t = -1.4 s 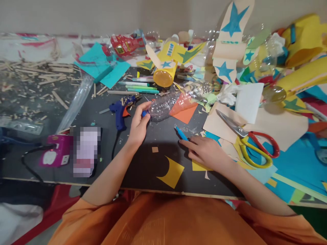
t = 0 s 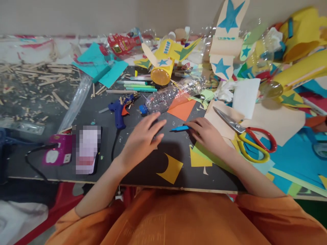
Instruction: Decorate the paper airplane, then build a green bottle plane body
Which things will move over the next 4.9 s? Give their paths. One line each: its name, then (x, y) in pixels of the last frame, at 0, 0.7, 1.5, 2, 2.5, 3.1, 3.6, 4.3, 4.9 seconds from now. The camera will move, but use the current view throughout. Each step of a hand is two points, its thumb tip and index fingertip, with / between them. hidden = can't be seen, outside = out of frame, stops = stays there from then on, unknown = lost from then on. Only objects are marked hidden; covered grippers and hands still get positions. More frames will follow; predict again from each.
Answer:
blue craft knife: (181, 129) (185, 126) (155, 119) (165, 125) (136, 127) (132, 132) stops
left hand: (161, 133)/(166, 122) (172, 132)/(179, 129) (171, 122)/(162, 120) (180, 131)/(172, 126) (136, 136)/(136, 132) (173, 142)/(179, 136) (196, 161)/(204, 145) (206, 137)/(209, 130) (193, 147)/(194, 142)
right hand: (191, 130)/(182, 127) (216, 100)/(213, 101) (179, 127)/(181, 126) (182, 131)/(182, 132) (190, 129)/(181, 121) (194, 148)/(191, 133) (205, 141)/(204, 124) (213, 136)/(208, 125) (207, 140)/(204, 128)

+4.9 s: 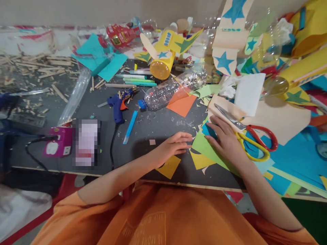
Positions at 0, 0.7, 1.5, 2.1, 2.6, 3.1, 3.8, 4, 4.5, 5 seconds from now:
light green paper sheet: (211, 150) (220, 153) (196, 152) (137, 133) (188, 139) (188, 134) (190, 126) (190, 124) (187, 125) (186, 125)
left hand: (190, 143)/(192, 138) (206, 144)/(213, 143) (160, 142)/(170, 137) (97, 133)/(99, 127) (146, 146)/(151, 138) (149, 142)/(150, 128) (163, 149)/(170, 137) (169, 139)/(168, 123) (161, 140)/(166, 130) (167, 141)/(168, 127)
right hand: (206, 136)/(203, 124) (214, 136)/(207, 121) (201, 143)/(198, 126) (189, 128)/(187, 120) (236, 113)/(235, 103) (187, 167)/(180, 151) (186, 138)/(188, 143) (187, 129)/(188, 133) (186, 128)/(186, 131) (186, 127)/(185, 129)

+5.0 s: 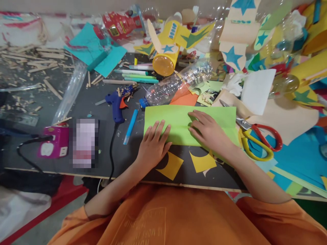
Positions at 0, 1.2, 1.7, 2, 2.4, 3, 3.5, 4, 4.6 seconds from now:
left hand: (169, 141)/(170, 126) (168, 140)/(169, 124) (169, 140)/(169, 124) (170, 141)/(169, 124) (171, 141)/(168, 124) (172, 142)/(168, 124) (171, 142)/(172, 128) (167, 155)/(171, 145) (147, 156)/(153, 142)
right hand: (189, 127)/(188, 129) (189, 125)/(188, 128) (189, 126)/(188, 128) (189, 125)/(187, 128) (181, 151)/(173, 145) (212, 156)/(205, 150) (223, 158)/(217, 151) (210, 157)/(204, 149) (232, 161)/(228, 147)

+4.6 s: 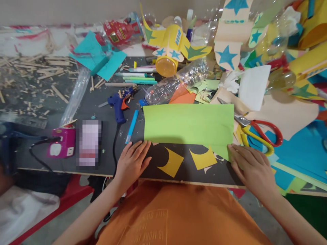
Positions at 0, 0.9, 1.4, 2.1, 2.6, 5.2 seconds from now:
light green paper sheet: (189, 124) (192, 128) (205, 138) (222, 73) (179, 96) (166, 80)
scissors with red and yellow handles: (245, 123) (245, 123) (245, 123) (245, 123) (245, 123) (249, 129)
left hand: (148, 154)/(154, 140) (149, 158)/(150, 142) (146, 159)/(150, 145) (197, 127)/(187, 100) (177, 111)/(176, 108) (155, 111)/(158, 110)
right hand: (232, 157)/(227, 143) (234, 145)/(235, 141) (229, 145)/(232, 146) (218, 126)/(214, 123) (214, 128)/(206, 120) (252, 140)/(248, 128)

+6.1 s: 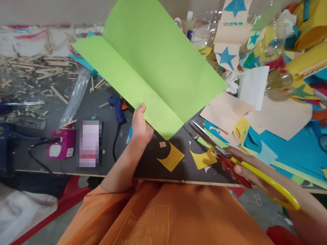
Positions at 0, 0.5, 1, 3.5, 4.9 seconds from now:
light green paper sheet: (150, 68) (157, 70) (159, 70) (164, 78) hidden
scissors with red and yellow handles: (222, 149) (209, 145) (205, 141) (203, 145) hidden
left hand: (143, 104)/(147, 101) (147, 103)/(148, 100) (147, 105)/(147, 103) (159, 111)/(159, 111) unknown

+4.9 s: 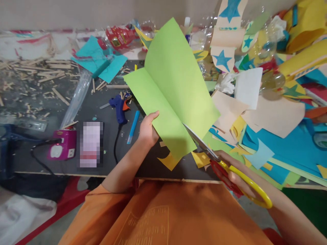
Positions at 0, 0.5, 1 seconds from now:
scissors with red and yellow handles: hidden (208, 153) (202, 146)

